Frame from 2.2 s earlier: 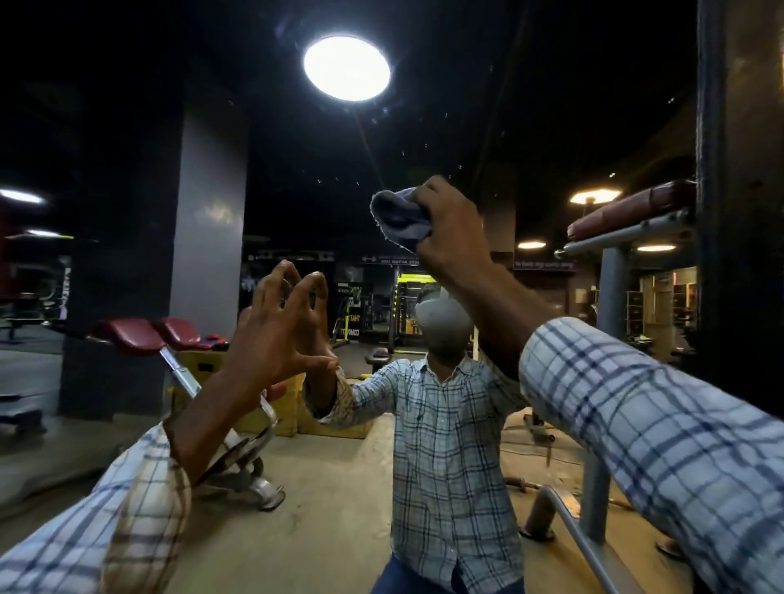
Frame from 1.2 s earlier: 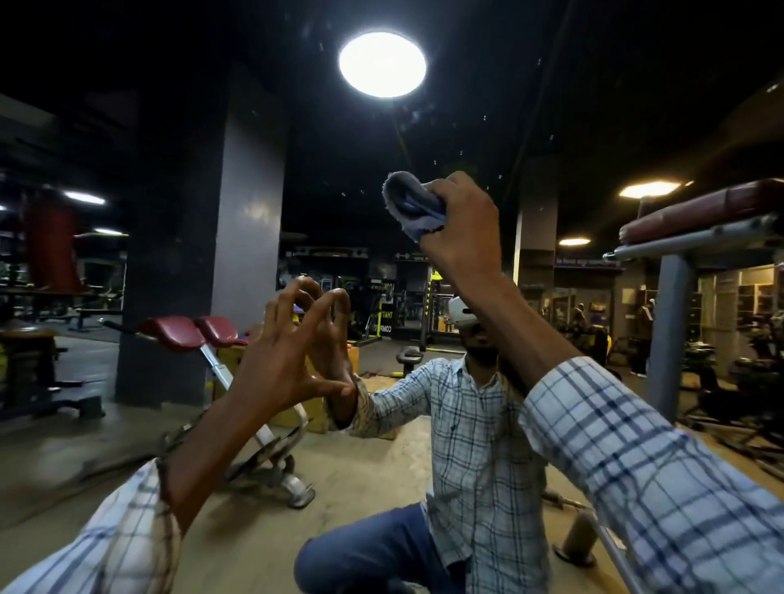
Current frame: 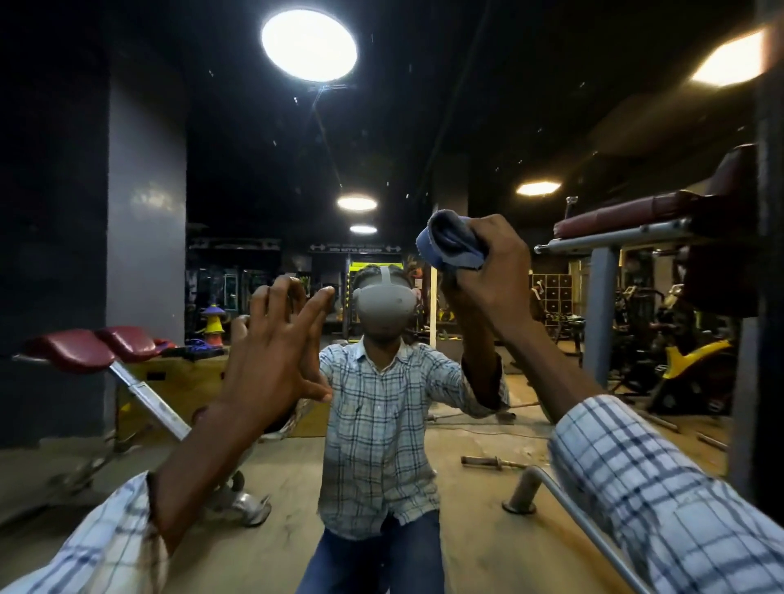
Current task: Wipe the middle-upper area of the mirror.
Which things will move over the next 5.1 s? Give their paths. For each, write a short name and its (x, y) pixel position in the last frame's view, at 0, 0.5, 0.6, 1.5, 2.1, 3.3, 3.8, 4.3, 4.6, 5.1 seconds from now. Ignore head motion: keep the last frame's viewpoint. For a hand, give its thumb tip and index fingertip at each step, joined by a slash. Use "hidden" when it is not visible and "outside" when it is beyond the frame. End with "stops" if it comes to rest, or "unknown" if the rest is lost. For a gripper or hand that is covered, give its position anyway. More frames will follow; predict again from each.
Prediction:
blue cleaning cloth: (456, 240) (369, 285) (395, 255) (356, 274) (495, 313) (336, 299) (287, 272) (219, 245) (157, 252) (172, 235)
left hand: (341, 402)/(326, 285) (342, 401)/(323, 284) (342, 401)/(322, 284) (309, 405)/(278, 294) (299, 413)/(276, 305) (295, 413)/(274, 307) (191, 418)/(169, 311) (124, 413)/(100, 305) (109, 412)/(88, 303) (113, 412)/(88, 303)
right hand: (449, 257)/(458, 228) (381, 309)/(374, 281) (401, 273)/(396, 248) (358, 287)/(356, 266) (489, 328)/(496, 310) (354, 320)/(344, 291) (296, 290)/(290, 264) (220, 259)/(233, 242) (171, 272)/(163, 248) (169, 255)/(184, 230)

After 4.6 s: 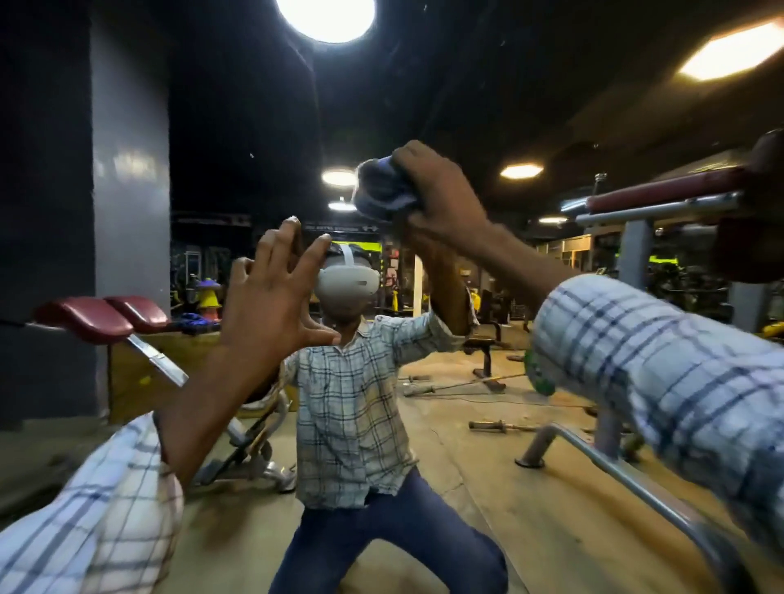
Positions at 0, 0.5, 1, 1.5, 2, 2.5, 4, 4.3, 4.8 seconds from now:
blue cleaning cloth: (387, 185) (409, 167) (424, 159) (371, 229) (328, 333) (393, 381) (286, 395) (355, 301) (290, 277)
left hand: (343, 341)/(322, 233) (345, 340)/(321, 233) (341, 342)/(321, 231) (315, 352)/(288, 240) (308, 360)/(285, 252) (293, 403)/(275, 280) (207, 421)/(187, 304) stops
right hand: (396, 206)/(396, 180) (408, 187)/(417, 163) (424, 177)/(432, 154) (377, 252)/(375, 221) (349, 349)/(335, 323) (411, 403)/(395, 372) (311, 419)/(284, 383) (356, 316)/(367, 291) (302, 303)/(302, 271)

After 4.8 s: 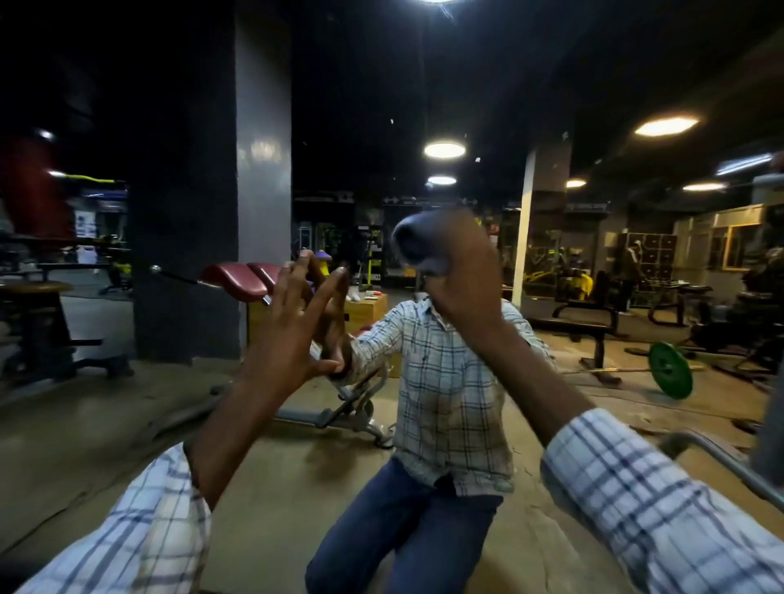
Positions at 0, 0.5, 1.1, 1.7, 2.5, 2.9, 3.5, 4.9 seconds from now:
blue cleaning cloth: (423, 241) (391, 263) (310, 271) (278, 260) (325, 109) (199, 187) (203, 370) (287, 294)
left hand: (343, 367)/(335, 265) (345, 365)/(335, 265) (280, 347)/(256, 252) (212, 361)/(190, 253) (164, 368)/(138, 264) (165, 366)/(140, 267) (166, 367)/(140, 270) (172, 371)/(145, 273)
right hand: (432, 267)/(434, 235) (403, 280)/(404, 253) (327, 289)/(313, 257) (303, 282)/(282, 251) (326, 133)/(339, 111) (196, 201)/(194, 182) (217, 400)/(204, 361) (298, 303)/(296, 282)

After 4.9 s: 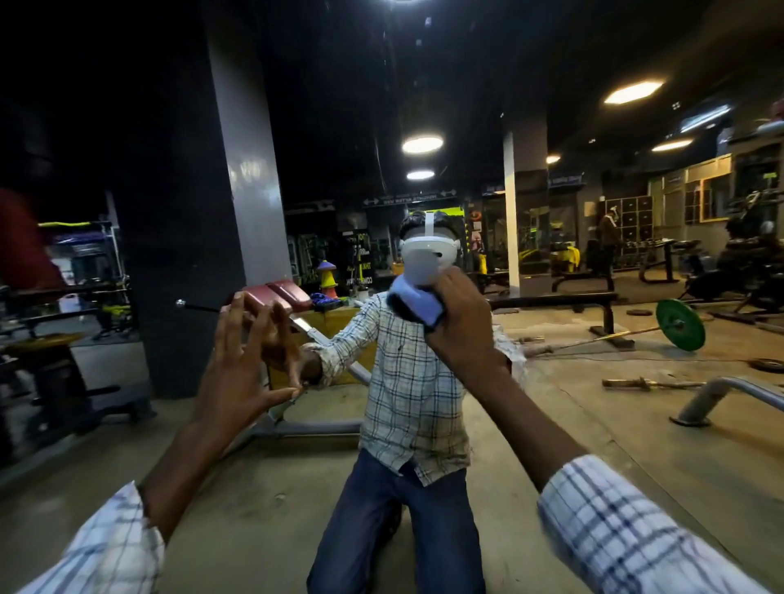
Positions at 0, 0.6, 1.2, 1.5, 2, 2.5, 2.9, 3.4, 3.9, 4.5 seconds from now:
blue cleaning cloth: (415, 300) (384, 231) (358, 159) (273, 250) (262, 297) (308, 339) (357, 371) (393, 333) (277, 318) (249, 351)
left hand: (301, 396)/(263, 302) (301, 396)/(265, 301) (281, 395)/(250, 302) (224, 391)/(185, 298) (209, 393)/(171, 299) (210, 393)/(172, 300) (212, 392)/(175, 300) (197, 398)/(164, 304) (148, 418)/(115, 324) (145, 420)/(113, 332)
right hand: (426, 307)/(425, 286) (387, 248)/(386, 223) (350, 171)/(363, 153) (285, 267)/(274, 245) (275, 311)/(259, 286) (317, 356)/(306, 332) (357, 391)/(356, 359) (384, 346)/(402, 325) (280, 334)/(274, 308) (248, 369)/(246, 338)

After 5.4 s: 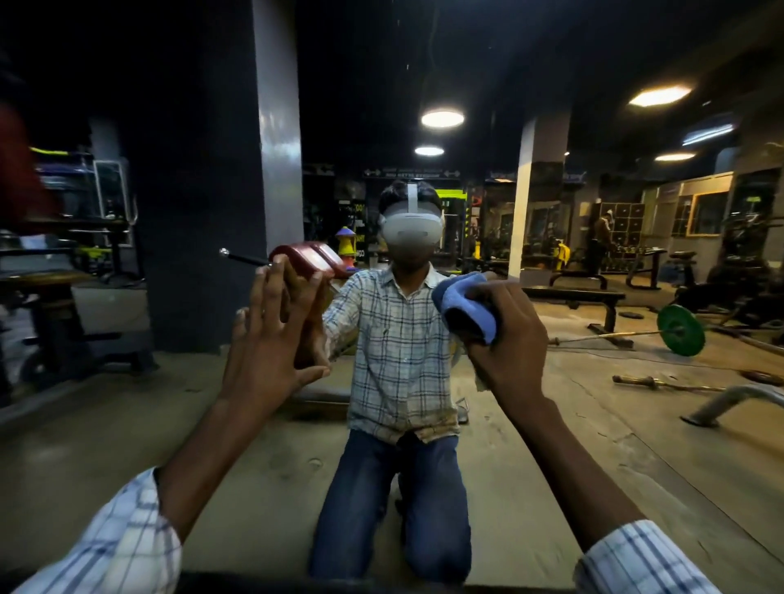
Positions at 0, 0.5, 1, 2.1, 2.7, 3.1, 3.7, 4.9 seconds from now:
blue cleaning cloth: (468, 309) (440, 257) (469, 302) (352, 207) (251, 292) (272, 219) (227, 345) (302, 320)
left hand: (332, 376)/(312, 272) (326, 378)/(310, 271) (307, 385)/(301, 275) (257, 382)/(219, 269) (236, 388)/(197, 276) (220, 391)/(179, 278) (216, 387)/(174, 288) (205, 390)/(173, 287)
right hand: (465, 328)/(469, 295) (440, 272)/(448, 250) (459, 314)/(474, 288) (346, 220)/(356, 195) (271, 304)/(253, 282) (276, 231)/(275, 205) (232, 356)/(232, 335) (304, 337)/(303, 310)

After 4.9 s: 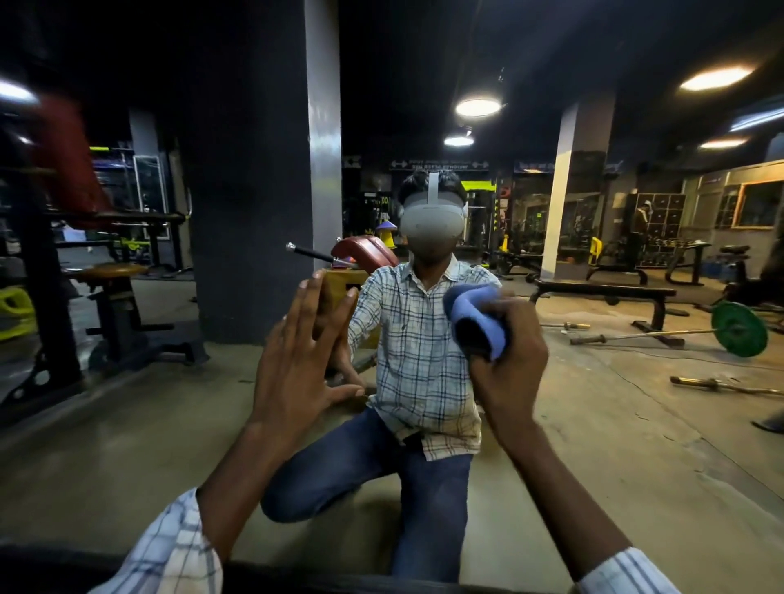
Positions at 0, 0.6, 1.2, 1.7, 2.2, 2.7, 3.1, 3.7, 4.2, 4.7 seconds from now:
blue cleaning cloth: (478, 322) (400, 261) (298, 307) (298, 240) (262, 342) (297, 352) (300, 352) (297, 354) (301, 332) (220, 388)
left hand: (373, 393)/(346, 286) (292, 400)/(259, 290) (277, 399)/(242, 292) (242, 396)/(199, 288) (238, 398)/(195, 290) (235, 397)/(199, 294) (237, 397)/(203, 297) (240, 397)/(203, 296) (188, 398)/(148, 293) (156, 396)/(113, 287)
right hand: (476, 339)/(482, 312) (398, 272)/(407, 256) (313, 314)/(302, 297) (305, 252)/(302, 229) (271, 356)/(265, 333) (299, 370)/(300, 346) (300, 369)/(302, 346) (305, 376)/(300, 344) (307, 348)/(302, 318) (218, 398)/(220, 383)

